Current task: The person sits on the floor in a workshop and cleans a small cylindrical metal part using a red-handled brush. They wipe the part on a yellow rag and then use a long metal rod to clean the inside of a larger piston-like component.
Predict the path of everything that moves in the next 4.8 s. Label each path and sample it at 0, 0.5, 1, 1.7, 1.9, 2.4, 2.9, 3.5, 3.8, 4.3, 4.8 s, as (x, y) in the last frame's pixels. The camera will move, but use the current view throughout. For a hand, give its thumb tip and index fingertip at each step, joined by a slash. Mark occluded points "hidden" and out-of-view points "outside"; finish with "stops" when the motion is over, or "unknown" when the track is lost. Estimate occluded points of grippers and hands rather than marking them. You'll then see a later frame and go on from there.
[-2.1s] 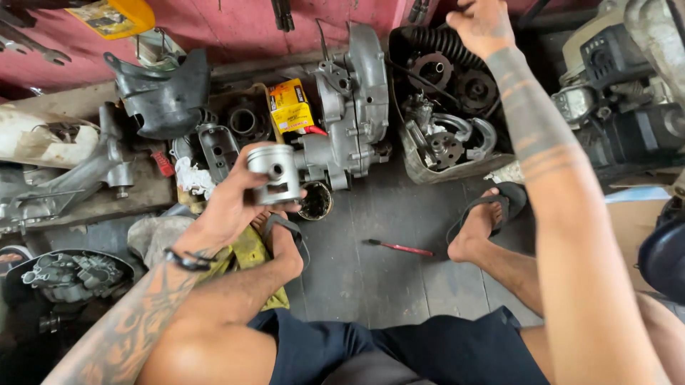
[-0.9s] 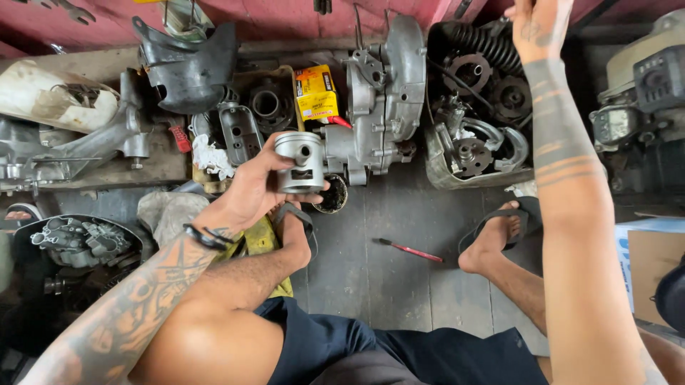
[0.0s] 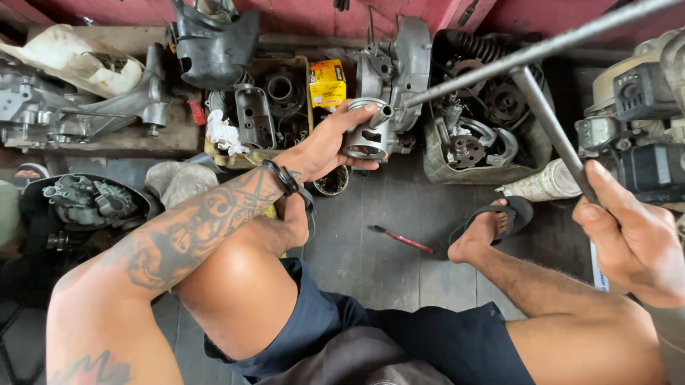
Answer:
silver metal piston: (367, 129) (370, 140) stops
long metal T-handle wrench: (532, 94) (491, 121) (492, 115) (511, 121) (493, 128) (561, 121) (491, 137) (495, 136) (481, 140) (550, 115) (482, 137)
left hand: (369, 110)/(379, 110) (374, 121)/(380, 120) (374, 120)/(381, 118) (375, 125)/(382, 123) (375, 124)/(383, 122) (372, 123)/(381, 118) (376, 128)/(381, 118) (373, 123)/(376, 112) stops
right hand: (583, 211)/(588, 167) (569, 216)/(564, 179) (577, 211)/(572, 178) (587, 222)/(588, 186) (588, 223)/(587, 191) (602, 224)/(601, 200) (579, 231)/(573, 197) (581, 226)/(580, 193) (567, 229)/(562, 195) (593, 220)/(596, 189) (569, 223)/(565, 190)

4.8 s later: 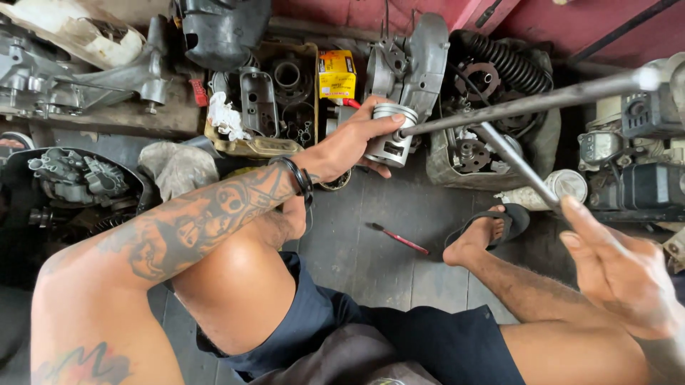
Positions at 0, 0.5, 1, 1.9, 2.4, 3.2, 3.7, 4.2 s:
silver metal piston: (391, 135) (388, 129) (390, 137) (399, 131) (393, 127) (373, 85) (358, 75) (346, 98)
long metal T-handle wrench: (499, 143) (572, 131) (502, 143) (510, 133) (571, 121) (636, 35) (657, 27) hidden
left hand: (396, 117)/(401, 110) (388, 109)/(396, 105) (390, 114)/(398, 110) (394, 107)/(404, 108) (388, 104)/(400, 100) (357, 68)/(366, 59) (329, 37)/(361, 76) (319, 69)/(349, 82)
right hand: (578, 238)/(578, 204) (595, 240)/(602, 208) (580, 237)/(578, 202) (585, 233)/(585, 200) (603, 230)/(608, 201) (658, 226)/(664, 261) (500, 206)/(501, 217) (682, 228)/outside

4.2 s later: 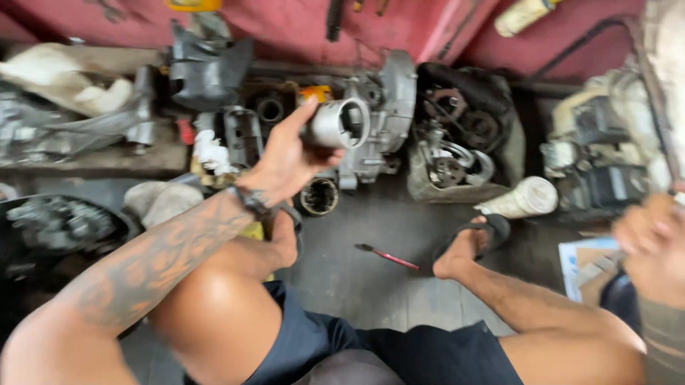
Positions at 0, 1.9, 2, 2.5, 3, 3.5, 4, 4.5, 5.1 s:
silver metal piston: (338, 124) (320, 161) (319, 162) (327, 163) (305, 168) (309, 213) (332, 180) (353, 166) (298, 144)
red-handled brush: (389, 257) (389, 257) (389, 257) (400, 259) (432, 217) (452, 242) (424, 199) (380, 176) (406, 168)
left hand: (313, 100)/(340, 110) (312, 143)/(319, 142) (312, 143)/(316, 142) (317, 133)/(319, 140) (293, 142)/(305, 138) (274, 187)/(311, 193) (307, 150)/(334, 166) (353, 142)/(348, 139) (268, 134)/(289, 107)
right hand: (659, 228)/(662, 220) (522, 23)/(520, 21) (478, 89)/(478, 79) (402, 268)/(400, 251) (438, 234)/(442, 230) (480, 236)/(470, 221) (460, 198)/(456, 190) (399, 180)/(395, 170) (445, 197)/(441, 184)

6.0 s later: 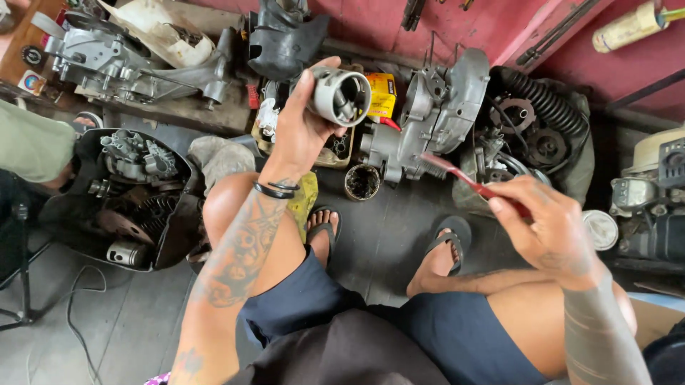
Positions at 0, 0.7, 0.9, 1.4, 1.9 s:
silver metal piston: (338, 96) (362, 143) (349, 133) (333, 111) (396, 180)
red-handled brush: (471, 184) (423, 193) (438, 185) (458, 165) (444, 172)
left hand: (309, 72)/(340, 60) (357, 120)/(363, 121) (339, 109)/(352, 108) (318, 91)/(332, 94) (394, 151)/(397, 168)
right hand: (493, 203)/(486, 192) (451, 194)/(442, 189) (467, 189)/(460, 179) (465, 189)/(458, 179) (456, 188)/(450, 181)

